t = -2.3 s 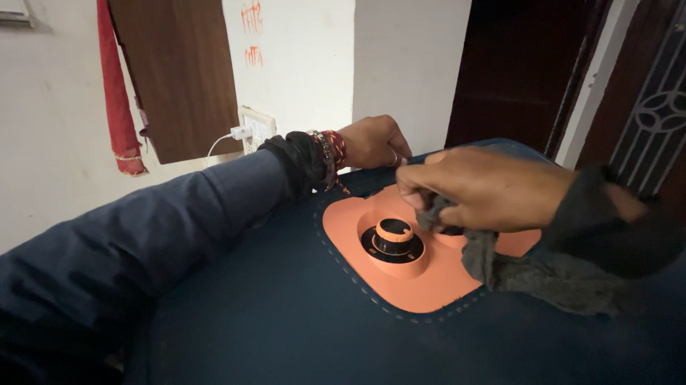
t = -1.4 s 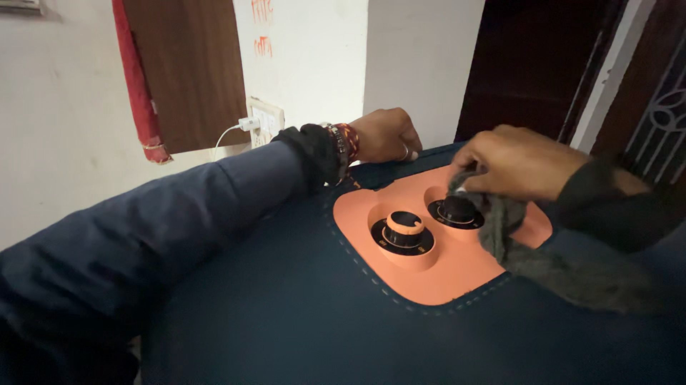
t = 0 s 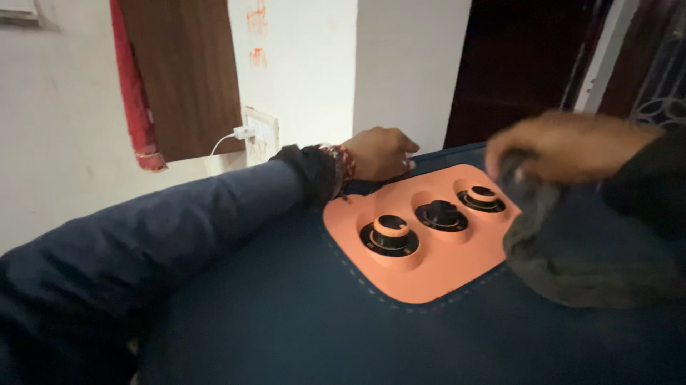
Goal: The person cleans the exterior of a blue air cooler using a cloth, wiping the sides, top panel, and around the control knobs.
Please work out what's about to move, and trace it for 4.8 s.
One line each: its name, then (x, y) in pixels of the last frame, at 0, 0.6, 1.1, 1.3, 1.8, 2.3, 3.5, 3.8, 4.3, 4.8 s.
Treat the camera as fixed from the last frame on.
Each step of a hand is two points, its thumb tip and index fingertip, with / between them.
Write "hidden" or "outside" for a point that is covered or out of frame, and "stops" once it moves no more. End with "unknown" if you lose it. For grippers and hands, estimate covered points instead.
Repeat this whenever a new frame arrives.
dark grey cloth: (541, 251) (514, 239) (532, 235) (532, 234) (549, 224) (551, 229) (534, 224) (542, 239) (550, 234) (549, 230)
left hand: (411, 165)/(416, 148) (398, 161)/(414, 156) (396, 161)/(411, 161) (394, 159)/(407, 156) (391, 157)/(404, 156) (391, 158)/(402, 157) (392, 157)/(403, 155) (393, 158)/(403, 155) (396, 158)/(406, 160) (394, 161)/(406, 163)
right hand: (528, 177)/(513, 183) (436, 181)/(418, 160) (511, 182)/(480, 156) (531, 139)/(515, 114) (483, 164)/(481, 135) (454, 173)/(449, 167) (465, 164)/(464, 146) (457, 187)/(448, 173) (502, 186)/(481, 192) (516, 201)/(501, 186)

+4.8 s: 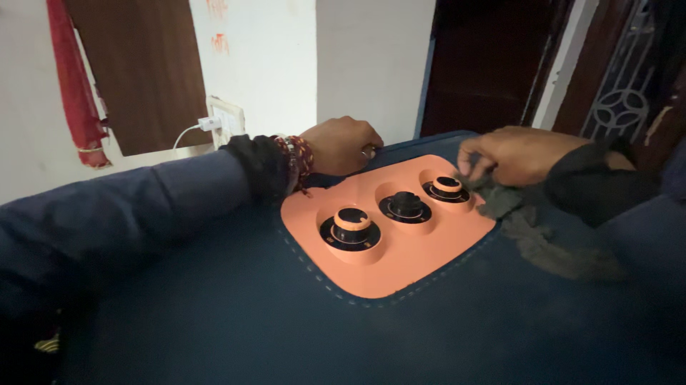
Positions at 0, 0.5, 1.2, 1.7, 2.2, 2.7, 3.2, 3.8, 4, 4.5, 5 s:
dark grey cloth: (520, 225) (526, 232) (529, 246) (515, 224) (516, 221) (515, 228) (517, 226) (513, 230) stops
right hand: (488, 195)/(474, 179) (481, 188)/(457, 176) (435, 166)/(420, 146) (471, 174)/(465, 143) (472, 142)/(481, 112) (438, 187)/(434, 151) (460, 175)/(449, 157) (449, 176)/(441, 155) (465, 181)/(453, 157) (453, 177)/(440, 147) (447, 187)/(437, 147)

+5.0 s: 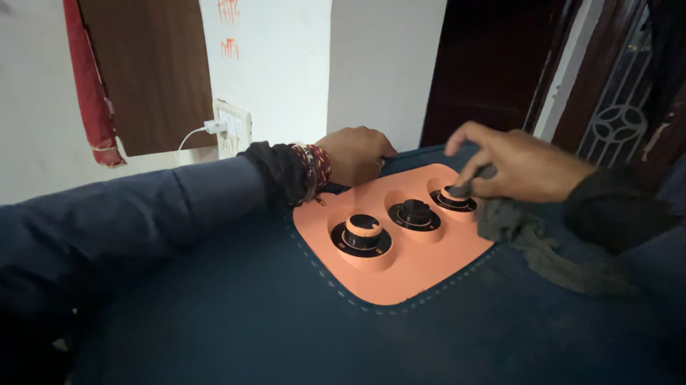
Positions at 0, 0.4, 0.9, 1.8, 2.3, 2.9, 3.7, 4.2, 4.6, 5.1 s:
dark grey cloth: (527, 237) (525, 233) (530, 242) (521, 240) (495, 235) (463, 228) (499, 235) (443, 241) (474, 234) (415, 249)
right hand: (461, 191)/(450, 151) (462, 187)/(448, 153) (469, 185)/(455, 161) (467, 201)/(466, 173) (439, 184)/(425, 158) (422, 181)/(404, 179) (445, 204)/(439, 174) (410, 202)/(392, 194) (432, 186)/(411, 189) (425, 241)/(400, 256)

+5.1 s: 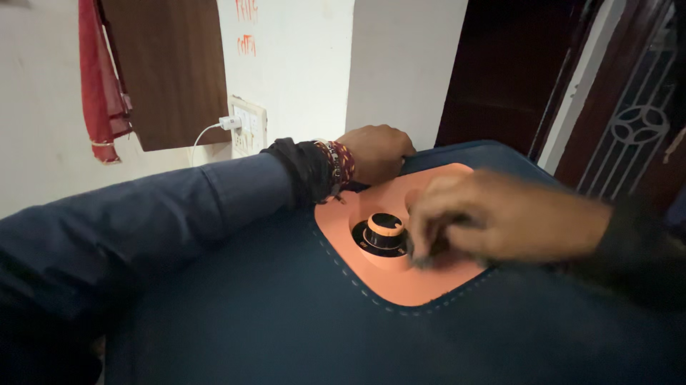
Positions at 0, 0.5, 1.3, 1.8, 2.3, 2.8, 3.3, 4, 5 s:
dark grey cloth: (445, 248) (528, 240) (529, 209) (513, 216) (535, 225) (547, 215) (556, 209) (541, 221) (551, 246)
left hand: (395, 162)/(406, 166) (392, 161)/(405, 166) (408, 138)/(416, 128) (384, 139)/(390, 132) (411, 144)/(406, 147) (425, 137)/(430, 136) (428, 132)/(433, 142) (445, 128)/(437, 132) (439, 127)/(439, 130)
right hand: (455, 240)/(429, 255) (545, 125)/(534, 115) (519, 175)/(518, 147) (515, 176)/(463, 145) (453, 154)/(431, 129) (512, 159)/(482, 136) (505, 139)/(489, 124) (488, 153)/(487, 129) (505, 198)/(495, 181)

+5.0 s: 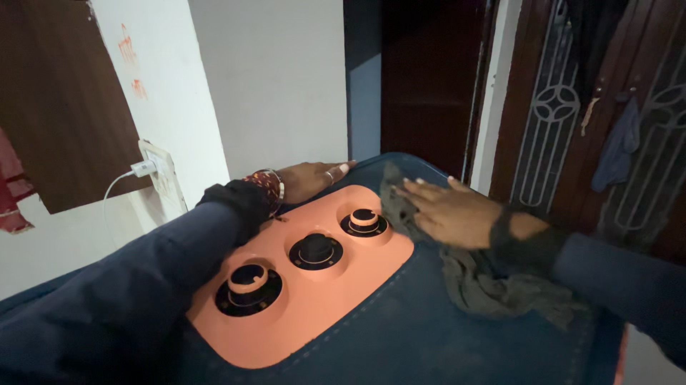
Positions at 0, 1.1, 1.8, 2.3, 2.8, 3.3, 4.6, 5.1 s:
dark grey cloth: (472, 273) (430, 215) (416, 214) (405, 175) (443, 209) (432, 244) (435, 267) (430, 219)
left hand: (343, 165)/(353, 163) (349, 166)/(358, 162) (339, 193)/(344, 185) (348, 179)/(356, 159) (346, 187)/(354, 167) (403, 217)/(401, 187) (404, 229)/(412, 204) (409, 219)/(411, 195)
right hand: (421, 228)/(416, 208) (435, 221)/(425, 189) (418, 232)/(395, 196) (395, 167)/(386, 152) (456, 214)/(429, 194) (454, 258)/(425, 230) (458, 272)/(421, 238) (433, 232)/(420, 197)

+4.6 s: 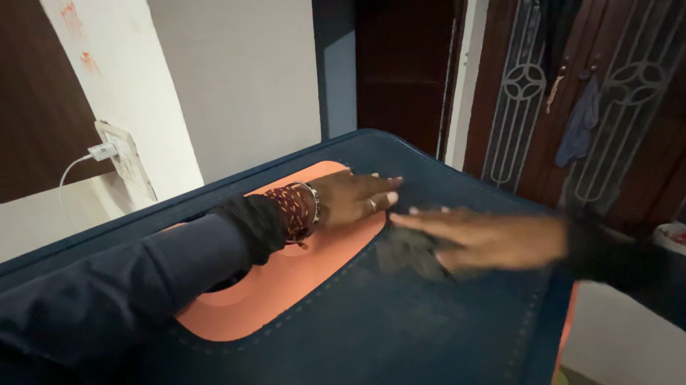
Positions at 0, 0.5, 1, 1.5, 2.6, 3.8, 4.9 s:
dark grey cloth: (418, 251) (415, 202) (453, 258) (449, 290) (484, 246) (474, 207) (510, 227)
left hand: (387, 213)/(397, 186) (392, 202)/(395, 177) (390, 234)/(398, 200) (391, 235)/(401, 183) (460, 295)/(497, 238) (464, 269)/(465, 211) (529, 252)/(528, 215)
right hand: (441, 257)/(405, 221) (417, 215)/(405, 179) (476, 268)/(430, 241) (459, 307)/(415, 263) (464, 250)/(441, 214) (473, 209)/(446, 183) (505, 183)/(492, 191)

